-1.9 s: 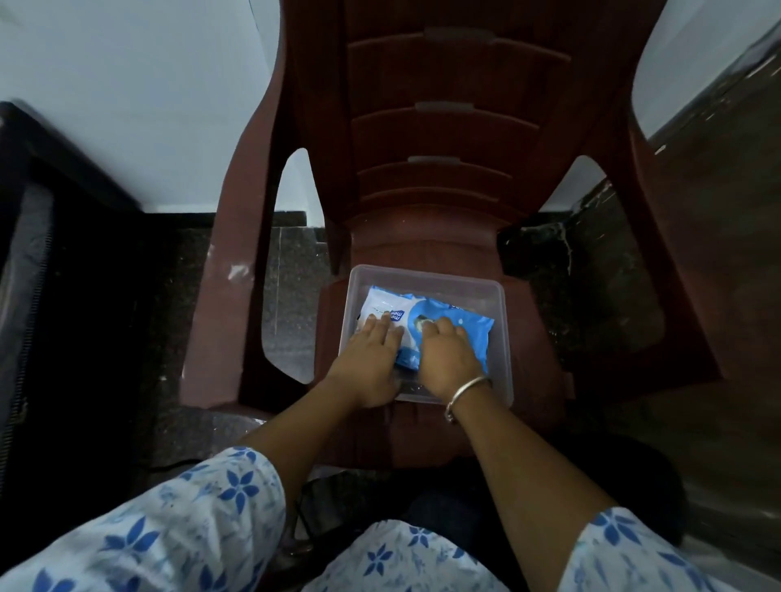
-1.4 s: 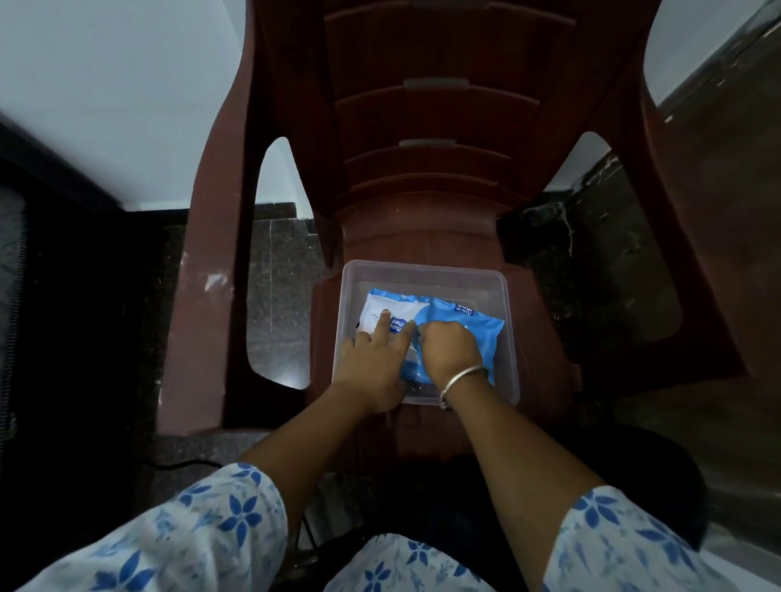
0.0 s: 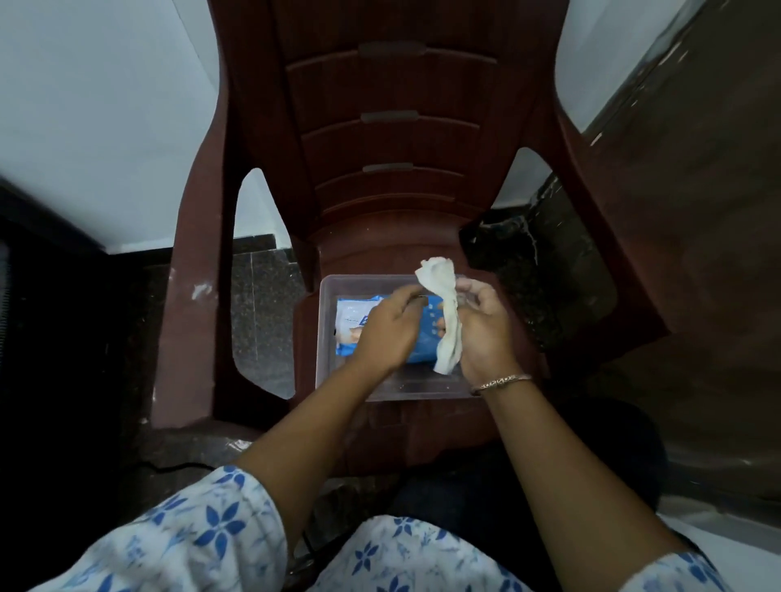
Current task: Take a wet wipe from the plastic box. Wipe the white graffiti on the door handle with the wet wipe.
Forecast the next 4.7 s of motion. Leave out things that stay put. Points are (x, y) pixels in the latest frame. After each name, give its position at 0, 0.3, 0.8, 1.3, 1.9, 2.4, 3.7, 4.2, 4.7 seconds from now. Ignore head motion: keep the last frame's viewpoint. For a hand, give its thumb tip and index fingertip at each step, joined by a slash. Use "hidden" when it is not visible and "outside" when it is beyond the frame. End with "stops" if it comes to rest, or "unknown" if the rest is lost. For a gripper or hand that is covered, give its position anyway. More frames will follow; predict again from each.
white wet wipe: (444, 308) (492, 308) outside outside outside outside hidden hidden hidden
left hand: (422, 301)/(431, 297) (495, 284)/(510, 286) outside outside unknown
right hand: (451, 302)/(452, 285) (496, 286)/(503, 268) outside unknown

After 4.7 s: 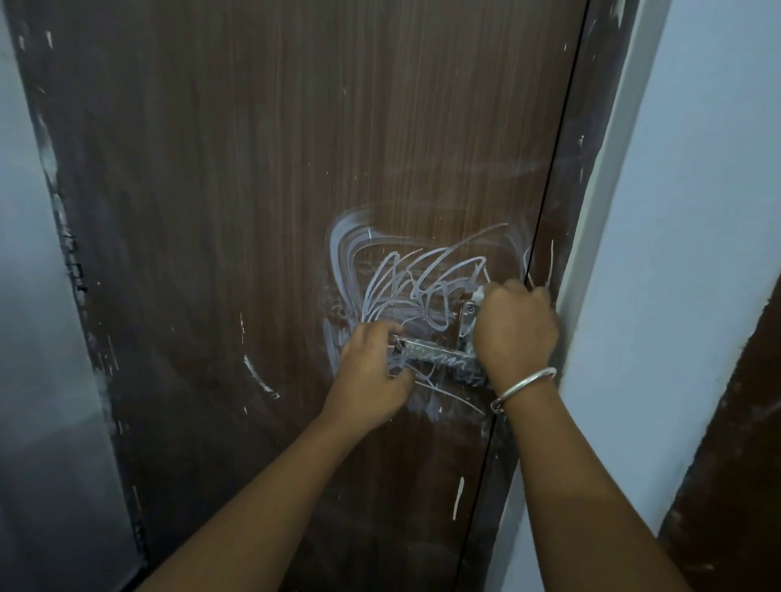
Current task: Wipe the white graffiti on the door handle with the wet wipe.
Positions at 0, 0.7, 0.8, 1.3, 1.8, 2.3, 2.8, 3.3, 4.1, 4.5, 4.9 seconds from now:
white wet wipe: (478, 295) (502, 317) (503, 319) (500, 331) (481, 393) (449, 389) (448, 380) (444, 371) (445, 379) stops
left hand: (411, 367)/(405, 325) (419, 385)/(397, 317) (418, 386)/(395, 320) (420, 403)/(392, 338) (415, 443)/(400, 378) (395, 450)/(378, 385) (445, 393)/(447, 382) (448, 379)/(440, 373) (446, 388)/(450, 390) (421, 369)/(444, 372) (398, 329)/(439, 361)
right hand: (505, 306)/(495, 298) (506, 328)/(501, 322) (504, 334)/(504, 321) (506, 339)/(509, 321) (472, 393)/(475, 384) (440, 389)/(446, 388) (438, 393)/(448, 386) (458, 403)/(460, 383) (482, 381)/(500, 358) (478, 382)/(509, 349) (476, 381)/(509, 349)

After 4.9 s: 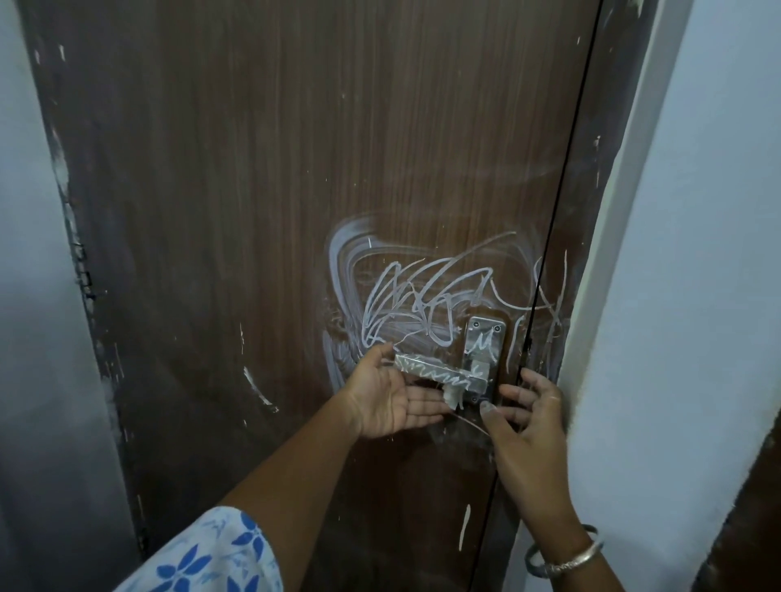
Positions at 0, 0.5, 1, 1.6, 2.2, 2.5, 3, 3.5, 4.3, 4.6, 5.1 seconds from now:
white wet wipe: (454, 394) (463, 346) (470, 307) (487, 333) (483, 325) (476, 325) (485, 332) (498, 344) (474, 351) (465, 353) (462, 358)
left hand: (399, 344)/(443, 379) (423, 284)/(457, 338) (466, 324)/(470, 306) (463, 337)/(452, 322) (401, 364)/(396, 344) (403, 366)/(395, 340) (400, 375)/(394, 347) (408, 390)/(398, 344) (425, 392)/(390, 338) (412, 394)/(380, 338) (410, 400)/(375, 344)
right hand: (482, 404)/(518, 369) (482, 396)/(517, 363) (484, 368)/(520, 334) (488, 321)/(507, 306) (491, 337)/(491, 334) (490, 345)/(488, 342) (503, 349)/(500, 349) (511, 355)/(505, 347) (481, 366)/(472, 366) (473, 349)/(469, 341) (476, 339)/(462, 339)

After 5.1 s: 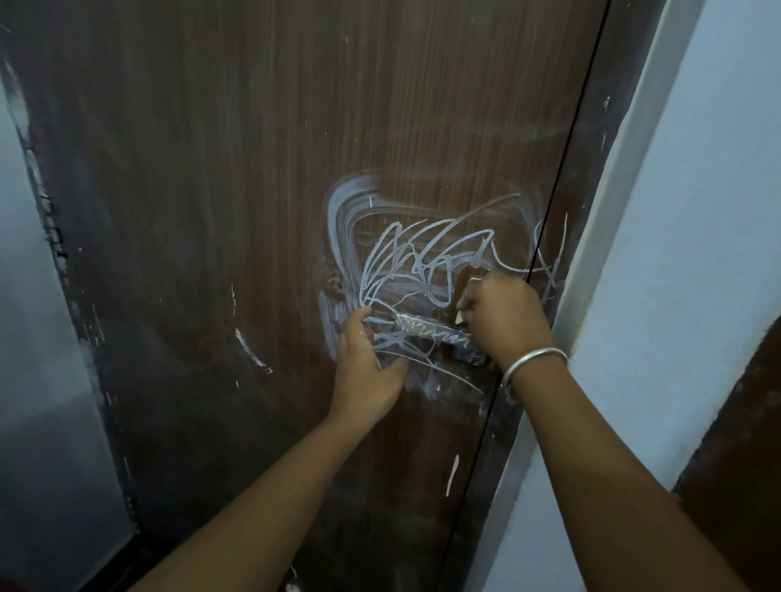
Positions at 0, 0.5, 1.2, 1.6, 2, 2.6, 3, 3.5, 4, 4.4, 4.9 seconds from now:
white wet wipe: (460, 317) (491, 328) (473, 363) (445, 357) (462, 324) (463, 341) (464, 352) (452, 325) (495, 342) (494, 350) (471, 360)
left hand: (409, 357)/(376, 303) (395, 365)/(367, 312) (431, 397)/(428, 389) (453, 368)/(448, 351) (454, 354)/(459, 346) (454, 351)/(458, 354) (455, 356)/(455, 356) (439, 373)/(446, 346) (440, 386)/(442, 348) (443, 397)/(443, 362) (439, 399)/(436, 365)
right hand: (474, 299)/(460, 300) (500, 336)/(492, 327) (484, 362)/(483, 352) (451, 375)/(472, 356) (451, 394)/(477, 369) (447, 401)/(474, 374) (465, 358)/(471, 356) (449, 345)/(450, 350) (493, 352)/(497, 348) (479, 363)/(483, 362) (466, 369)/(471, 359)

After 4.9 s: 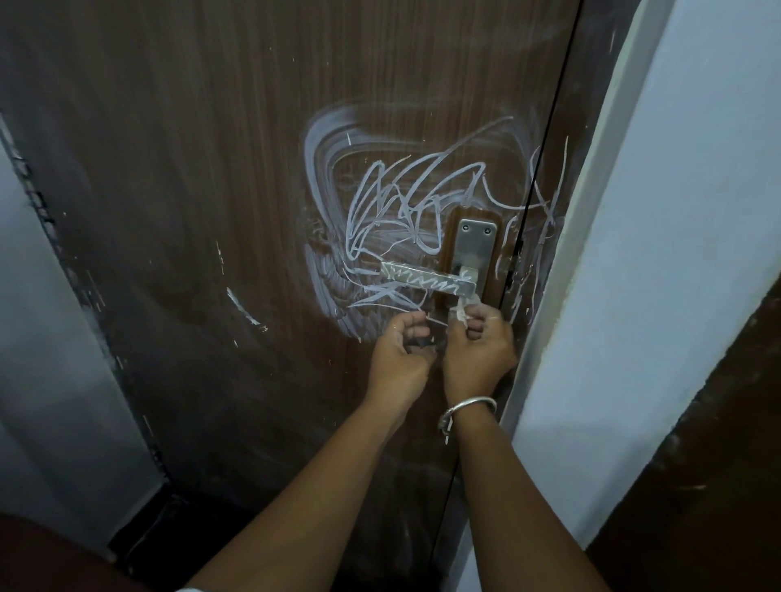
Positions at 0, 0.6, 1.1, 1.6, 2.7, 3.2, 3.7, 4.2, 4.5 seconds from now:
white wet wipe: (465, 309) (455, 319) (487, 306) (495, 257) (456, 264) (465, 262) (474, 271) (478, 265) (462, 267)
left hand: (431, 349)/(428, 314) (420, 357)/(418, 322) (422, 357)/(418, 323) (406, 333)/(400, 294) (397, 337)/(390, 301) (388, 338)/(381, 300) (384, 341)/(379, 304) (381, 340)/(374, 303) (387, 341)/(380, 306)
right hand: (460, 318)/(465, 307) (453, 318)/(458, 316) (483, 317)/(496, 299) (504, 260)/(506, 243) (481, 268)/(452, 249) (481, 271)/(458, 255) (493, 269)/(470, 266) (476, 263)/(469, 258) (465, 267)/(446, 263)

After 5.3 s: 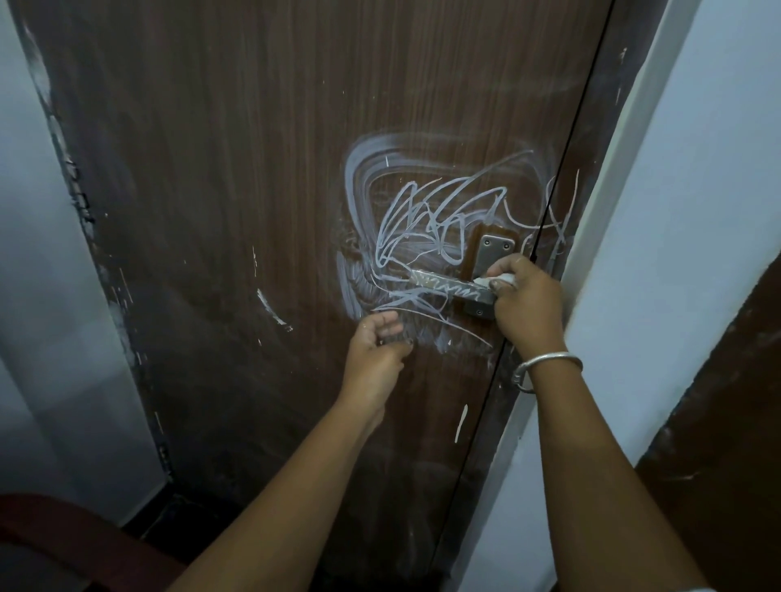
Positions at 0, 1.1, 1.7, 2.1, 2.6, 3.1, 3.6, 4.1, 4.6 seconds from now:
white wet wipe: (497, 282) (485, 315) (471, 313) (468, 313) (463, 311) (432, 302) (416, 298) (413, 293) (400, 297)
left hand: (406, 342)/(401, 313) (417, 343)/(416, 309) (405, 351)/(401, 317) (405, 350)/(403, 318) (395, 355)/(394, 322) (388, 351)/(387, 317) (375, 349)/(374, 316) (369, 352)/(368, 318) (371, 355)/(371, 322)
right hand: (500, 282)/(487, 276) (482, 310)/(486, 301) (467, 307)/(481, 298) (469, 309)/(490, 307) (463, 304)/(480, 309) (433, 299)/(451, 303) (416, 295)/(435, 298) (410, 292)/(427, 288) (400, 297)/(416, 293)

